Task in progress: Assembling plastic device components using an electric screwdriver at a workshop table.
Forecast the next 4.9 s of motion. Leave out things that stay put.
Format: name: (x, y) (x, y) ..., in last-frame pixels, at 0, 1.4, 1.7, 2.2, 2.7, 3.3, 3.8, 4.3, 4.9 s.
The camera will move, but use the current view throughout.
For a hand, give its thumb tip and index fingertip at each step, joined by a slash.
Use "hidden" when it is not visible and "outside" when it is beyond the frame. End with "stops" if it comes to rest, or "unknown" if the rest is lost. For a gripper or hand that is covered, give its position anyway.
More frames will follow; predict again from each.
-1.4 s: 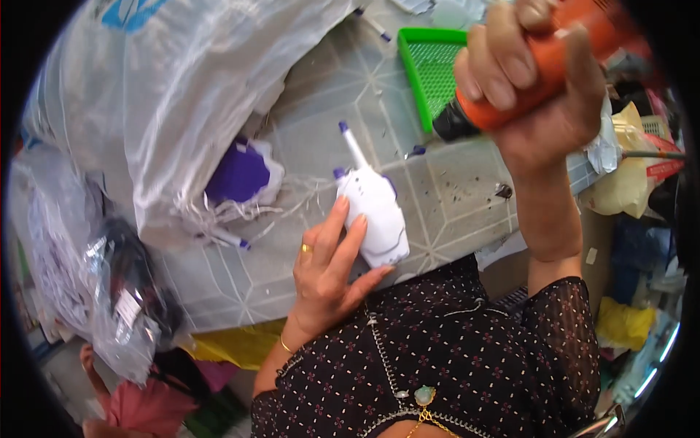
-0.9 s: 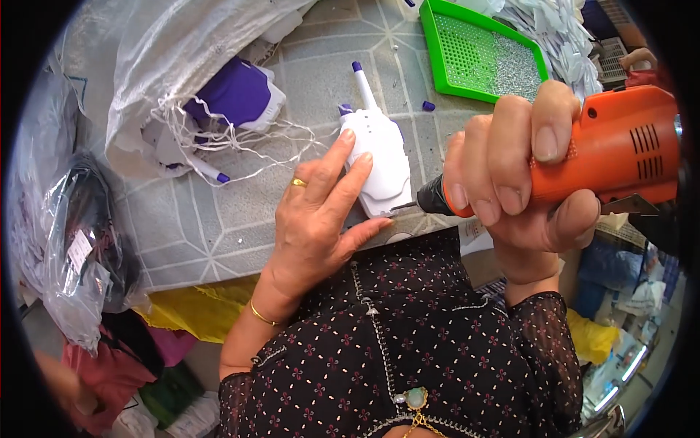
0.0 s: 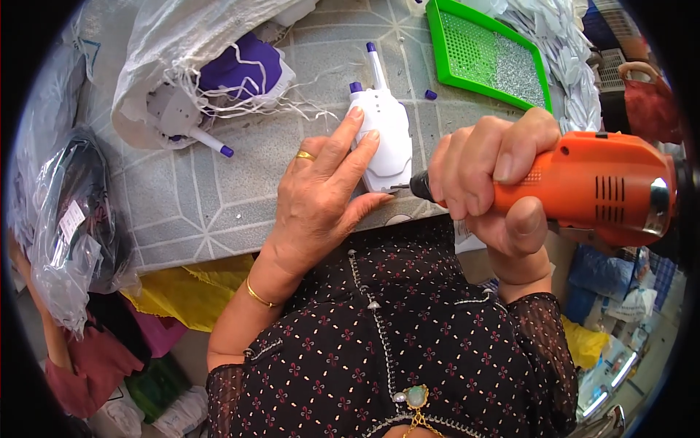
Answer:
white and purple toy walkie-talkie: (382, 137) (215, 300) hidden hidden hidden hidden hidden hidden hidden
white and purple toy walkie-talkie: (247, 72) (229, 83) (280, 83) (391, 145) (402, 147) stops
left hand: (377, 199)/(375, 136) (226, 307)/(206, 289) (245, 298)/(235, 278) (236, 64)/(259, 38) unknown
right hand: (539, 216)/(509, 156) (244, 79)/(268, 45) (286, 98)/(306, 71) (385, 116)/(396, 98) outside outside outside unknown

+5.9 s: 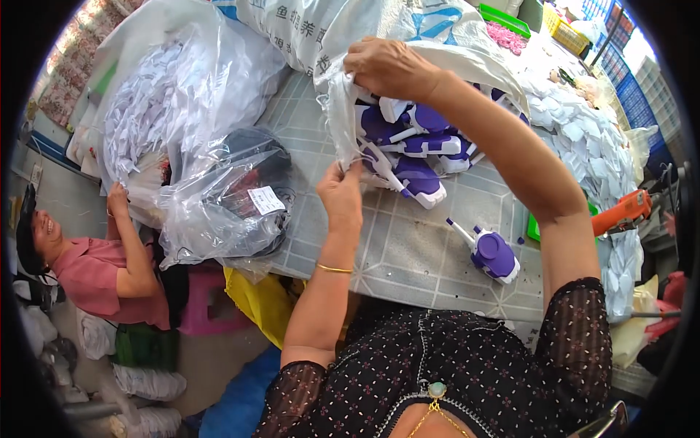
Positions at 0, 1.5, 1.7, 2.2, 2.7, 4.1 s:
white and purple toy walkie-talkie: (495, 256) (495, 256) (495, 256) (495, 256) (498, 256) (472, 259)
large white woven sack: (372, 44) (380, 36) (393, 19) (362, 46) (418, 45) (418, 45)
white and purple toy walkie-talkie: hidden (369, 220) (369, 220) (369, 220) (363, 236) (360, 217)
left hand: (360, 166)/(350, 157) (315, 143)/(295, 134) (360, 101)/(336, 89) (318, 77)/(323, 70) (369, 259)/(374, 210) (459, 229)/(489, 236)
right hand: (352, 72)/(353, 67) outside (453, 63)/(449, 45) (455, 69)/(450, 55) (496, 262)/(505, 234) (578, 271)/(579, 266)

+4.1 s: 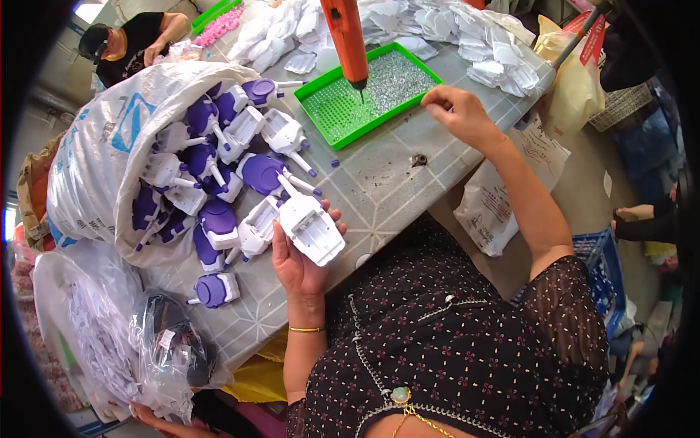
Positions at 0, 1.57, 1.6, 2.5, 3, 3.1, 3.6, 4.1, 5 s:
white and purple toy walkie-talkie: (312, 228) (300, 236) (300, 237) (309, 224) (328, 253) (316, 240) (315, 229) stops
left hand: (270, 225)/(301, 197) (253, 236)/(289, 200) (253, 235)/(289, 200) (257, 224)/(297, 191) (281, 225)/(311, 204) (271, 230)/(296, 206) (270, 237)/(292, 209) (275, 232)/(307, 200) (272, 227)/(302, 199)
right hand: (430, 109)/(427, 105) (330, 175)/(323, 169) (315, 162)/(308, 156) (300, 56)/(301, 49) (306, 251)/(288, 244) (302, 242)/(280, 219) (324, 237)/(298, 200) (345, 259)/(314, 243) (344, 255)/(330, 244)

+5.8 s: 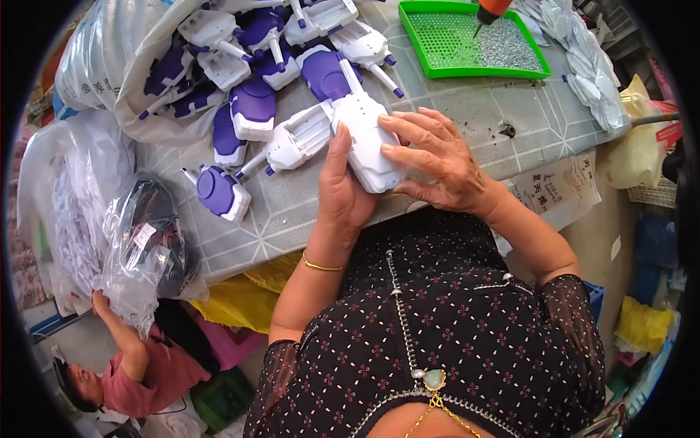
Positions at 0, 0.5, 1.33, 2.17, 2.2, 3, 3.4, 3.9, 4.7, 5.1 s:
orange electric screwdriver: (494, 7) (494, 7) (494, 7) (494, 7) (494, 7) (494, 7) (494, 7) (494, 7) outside outside
white and purple toy walkie-talkie: (367, 140) (369, 143) (369, 141) (371, 137) (372, 139) (360, 138) (392, 135) (393, 164) stops
white plastic battery cover: (375, 162) (381, 168) (382, 162) (396, 159) (399, 160) (376, 158) (399, 156) (399, 182) stops
left hand: (332, 128)/(359, 106) (352, 146)/(369, 108) (379, 161)/(371, 110) (376, 153)/(373, 110) (375, 152)/(376, 110) (337, 158)/(360, 106) (366, 143)/(399, 127) (402, 219)/(395, 172) (405, 209)/(395, 169) (404, 213)/(395, 174)
right hand: (398, 189)/(386, 153) (404, 195)/(390, 165) (421, 179)/(397, 154) (426, 177)/(404, 152) (428, 180)/(407, 155) (403, 189)/(398, 150) (413, 192)/(389, 97) (413, 206)/(398, 140) outside outside

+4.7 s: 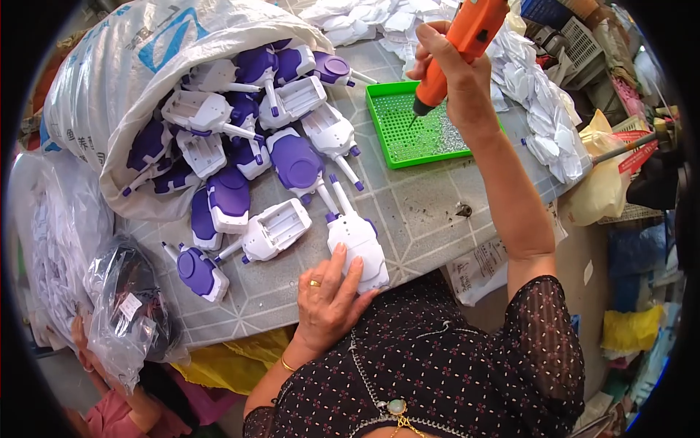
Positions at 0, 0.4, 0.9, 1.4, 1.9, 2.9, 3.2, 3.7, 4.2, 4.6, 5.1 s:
orange electric screwdriver: (459, 46) (432, 44) (426, 48) (455, 64) (369, 285) (324, 353) (369, 350) (546, 270) (447, 50) stops
white and purple toy walkie-talkie: (358, 251) (357, 254) (355, 254) (357, 255) (358, 246) (358, 249) (358, 242) (369, 235) (353, 294) (236, 378) hidden
white and purple toy walkie-talkie: (328, 130) (328, 130) (328, 130) (328, 130) (328, 130) (328, 130) (328, 130) (328, 130) (328, 130) (347, 124) (314, 227)
white plastic battery cover: (365, 266) (366, 269) (363, 268) (366, 270) (366, 261) (367, 262) (368, 257) (383, 247) hidden hidden hidden
left hand: (371, 291)/(361, 259) (370, 294)/(360, 263) (370, 292)/(358, 261) (370, 295)/(357, 266) (367, 288)/(360, 255) (371, 289)/(361, 255) (368, 286)/(361, 252) (394, 271)/(373, 242) (364, 315)/(338, 257) (237, 376)/(222, 356) (209, 310)/(266, 308)
right hand: (421, 31)/(424, 29) (394, 35)/(399, 42) (380, 43)/(386, 49) (394, 48)/(399, 55) (501, 260)/(424, 221) (395, 344)/(404, 290) (395, 325)/(396, 276) (492, 239)/(488, 186) (470, 163)/(491, 139) (369, 150)/(388, 145) (411, 244)/(415, 239)

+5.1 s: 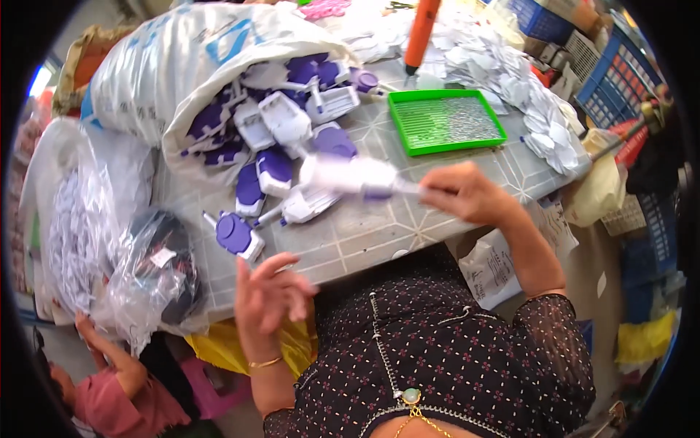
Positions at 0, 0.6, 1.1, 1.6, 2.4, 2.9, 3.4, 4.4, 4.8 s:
white and purple toy walkie-talkie: (350, 175) (347, 243) (360, 215) (362, 219) (357, 219) (362, 225) (362, 225) (384, 210) (388, 206)
white plastic battery cover: hidden hidden (483, 71) (386, 223) (382, 233) (373, 240) (372, 242) (391, 228) (392, 223)
left hand: (243, 262)/(297, 263) (313, 221)/(356, 209) (327, 210)/(353, 188) (354, 229)/(350, 195) (341, 223)/(354, 198) (342, 230)/(357, 205) (348, 234)/(356, 202) (377, 237)/(359, 207) (393, 250)/(389, 218)
right hand: (424, 198)/(428, 197) (435, 83)/(439, 81) (486, 72)/(484, 74) (405, 225)/(401, 204) (396, 266)/(388, 218) (389, 269)/(375, 229) (396, 269)/(379, 235) (402, 255)/(384, 204) (479, 159)/(502, 135)

